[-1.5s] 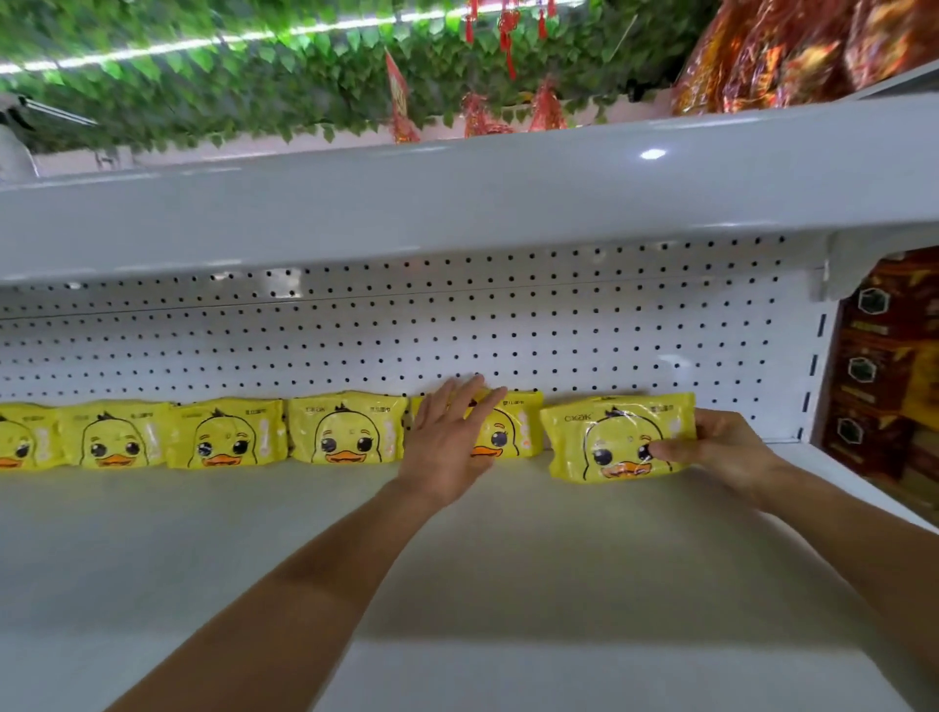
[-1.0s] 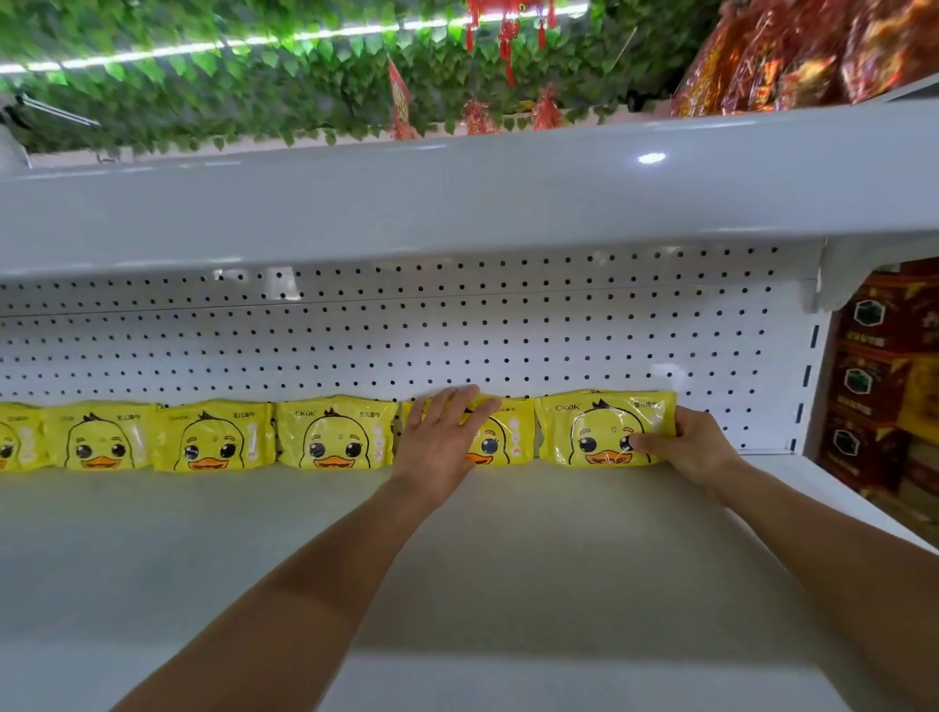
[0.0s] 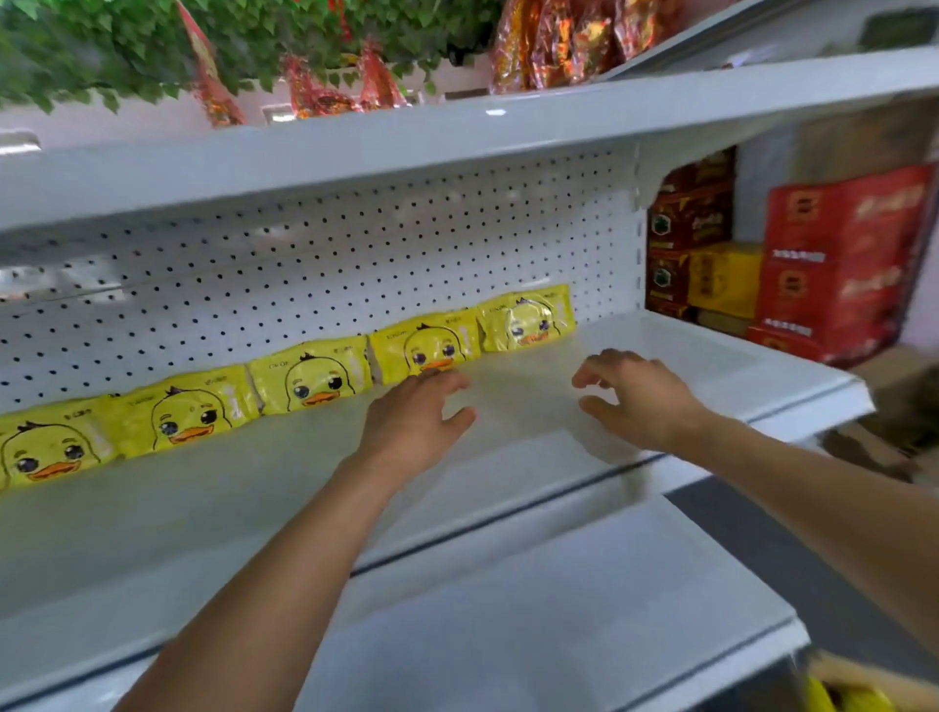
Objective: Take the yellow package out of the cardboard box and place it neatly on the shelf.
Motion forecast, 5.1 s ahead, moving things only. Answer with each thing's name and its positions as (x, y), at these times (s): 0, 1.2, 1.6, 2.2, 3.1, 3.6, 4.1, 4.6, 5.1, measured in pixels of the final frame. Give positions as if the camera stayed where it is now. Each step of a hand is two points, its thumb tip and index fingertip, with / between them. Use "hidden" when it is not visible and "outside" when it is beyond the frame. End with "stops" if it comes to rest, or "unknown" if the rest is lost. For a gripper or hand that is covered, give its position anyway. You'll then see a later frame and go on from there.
yellow duck package: hidden hidden hidden outside hidden hidden (346, 634) (589, 305) (665, 293)
yellow duck package: hidden hidden outside outside outside outside (352, 566) (479, 388) (539, 333)
left hand: (475, 402)/(470, 376) outside outside outside outside/(668, 679) (374, 597)/(425, 565) (308, 457)/(316, 444) (468, 302)/(444, 319) (533, 308)/(514, 318)
right hand: (580, 395)/(574, 379) outside outside outside (774, 620)/(751, 654) (519, 496)/(523, 530) (476, 413)/(468, 423) (549, 294)/(531, 316) (646, 330)/(634, 313)

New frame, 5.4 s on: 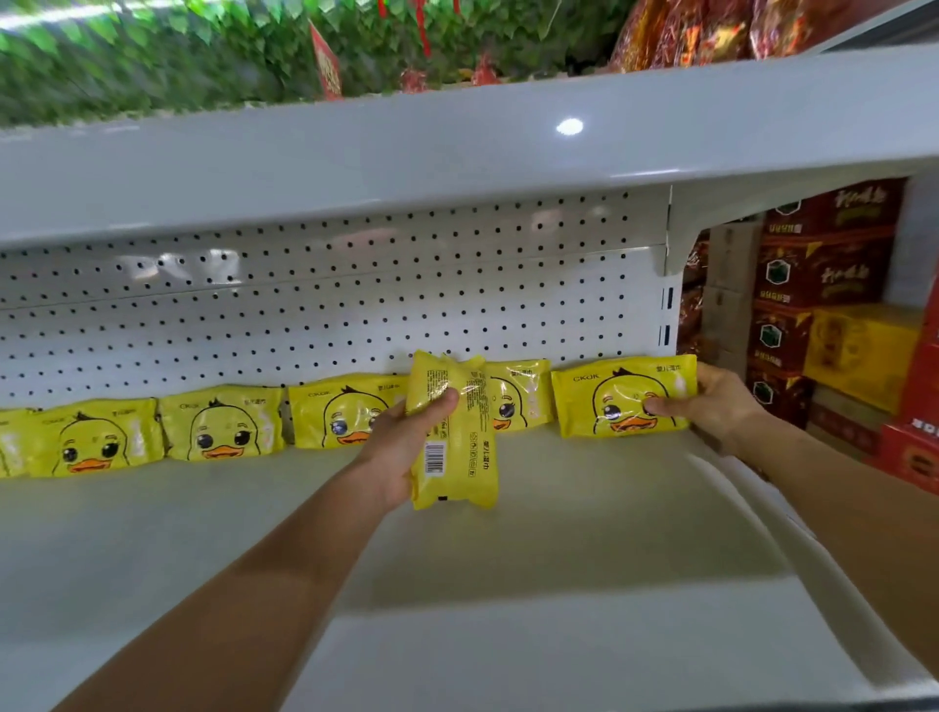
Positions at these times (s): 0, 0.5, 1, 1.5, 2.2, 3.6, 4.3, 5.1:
yellow duck package: (624, 396) (620, 382) (660, 364) (660, 364) (660, 364) hidden hidden hidden
yellow duck package: (452, 432) (473, 413) (513, 395) (562, 381) (627, 397) stops
left hand: (459, 390)/(452, 395) (482, 377)/(477, 386) (509, 363)/(496, 371) (480, 342)/(495, 357) (488, 441)/(492, 369) outside/(421, 698) unknown
right hand: (648, 413)/(652, 383) (632, 399)/(651, 372) (568, 472)/(527, 389) (622, 350)/(605, 374) (642, 419)/(653, 383) outside unknown

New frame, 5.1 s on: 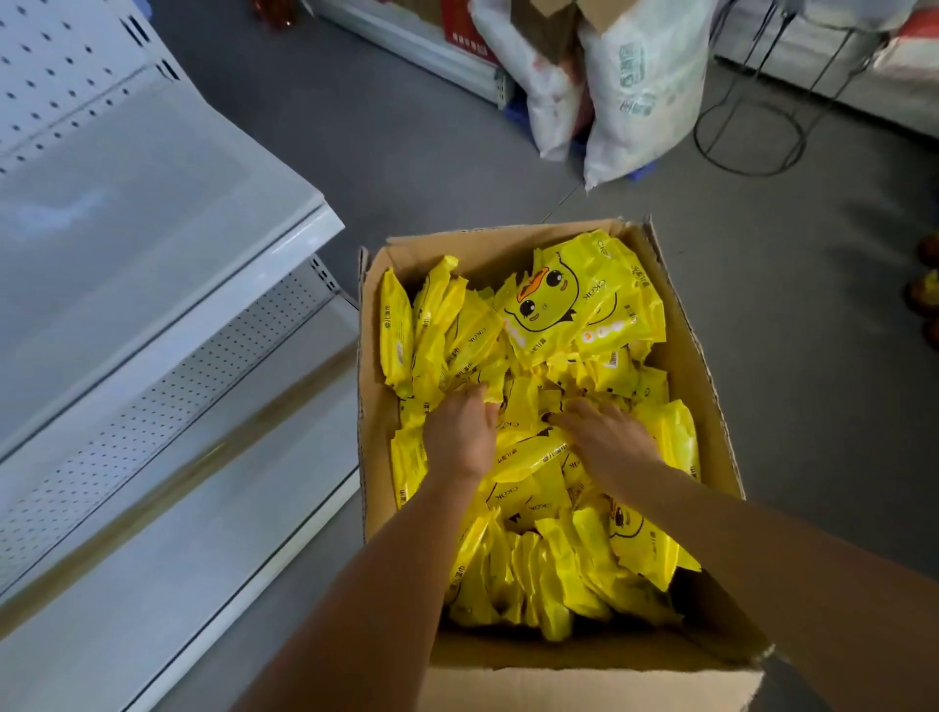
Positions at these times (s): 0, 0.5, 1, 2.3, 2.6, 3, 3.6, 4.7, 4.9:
yellow duck package: (540, 455) (515, 394) outside hidden hidden hidden hidden hidden hidden
yellow duck package: (487, 404) (359, 435) outside hidden hidden hidden hidden hidden hidden
left hand: (494, 396)/(481, 377) (319, 381)/(322, 432) unknown
right hand: (575, 441)/(548, 405) (539, 392)/(568, 405) outside unknown

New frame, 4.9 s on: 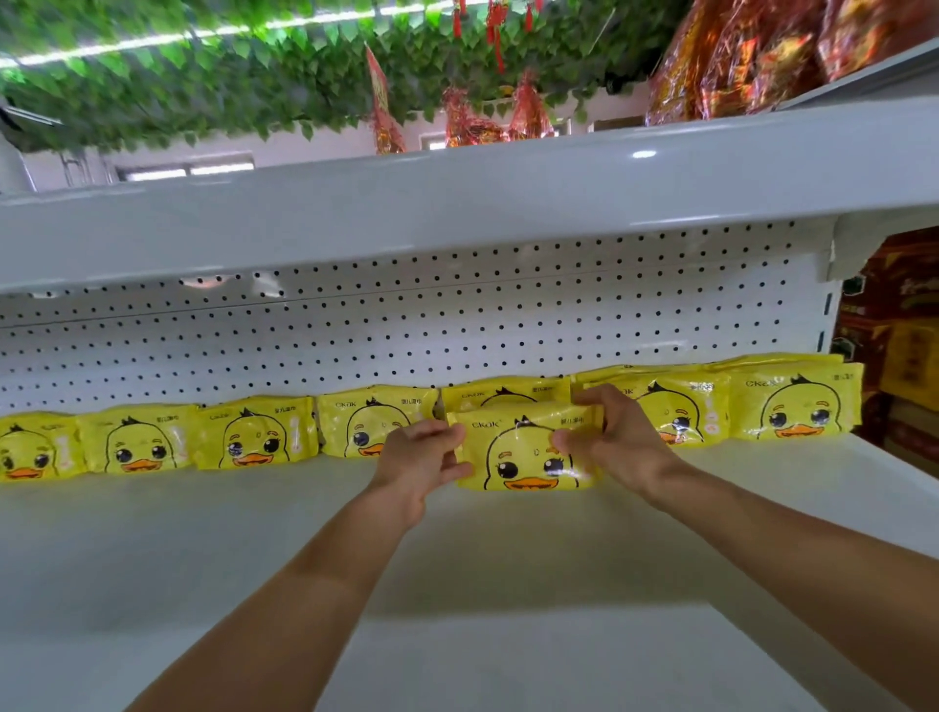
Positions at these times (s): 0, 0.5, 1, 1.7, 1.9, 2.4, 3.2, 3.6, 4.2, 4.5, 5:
yellow duck package: (524, 448) (502, 428) (504, 424) stops
left hand: (464, 430)/(453, 425) (454, 417)/(448, 411) (442, 416)/(433, 400) (729, 602)/(717, 562) outside unknown
right hand: (548, 437)/(565, 407) (527, 434)/(528, 380) (529, 433)/(536, 379) outside outside unknown

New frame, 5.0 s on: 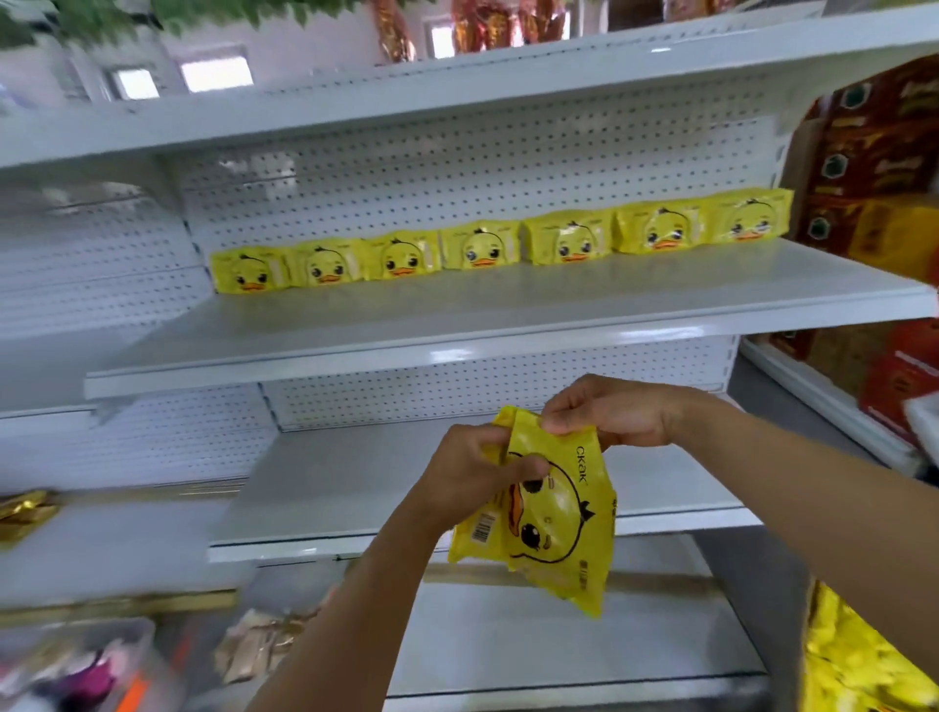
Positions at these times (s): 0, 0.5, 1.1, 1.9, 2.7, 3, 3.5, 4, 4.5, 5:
yellow duck package: (555, 506) (301, 373) (267, 265) (170, 228) (173, 261) (191, 260) (133, 230) stops
yellow duck package: (484, 517) (318, 433) (284, 339) (196, 285) (132, 281) (143, 281) (161, 260) (222, 251) (269, 260) (290, 258)
left hand: (547, 467)/(540, 463) (331, 363)/(338, 373) (277, 282)/(285, 293) (182, 244)/(190, 246) (124, 254)/(126, 255) (136, 260)/(136, 257) (160, 248)/(172, 253) (201, 245)/(214, 250) (253, 282)/(242, 240) (259, 290)/(252, 242)
right hand: (538, 423)/(543, 442) (385, 417)/(387, 402) (362, 281)/(365, 286) (270, 237)/(278, 249) (247, 281)/(262, 276) (250, 279)/(275, 255) (193, 295)/(182, 252) (277, 230)/(275, 254) (310, 276)/(321, 265) (324, 272)/(346, 263)

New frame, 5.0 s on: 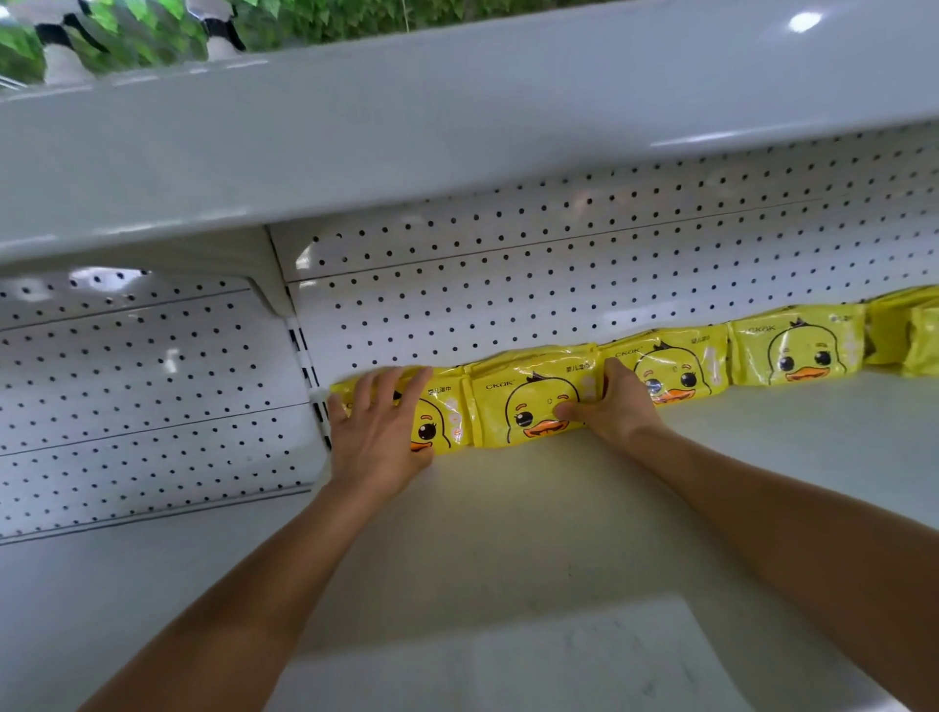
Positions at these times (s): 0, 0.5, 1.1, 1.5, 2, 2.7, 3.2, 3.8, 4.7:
left hand: (433, 447)/(422, 362) (522, 407)/(490, 344) outside unknown
right hand: (554, 409)/(593, 391) (675, 406)/(681, 362) outside unknown

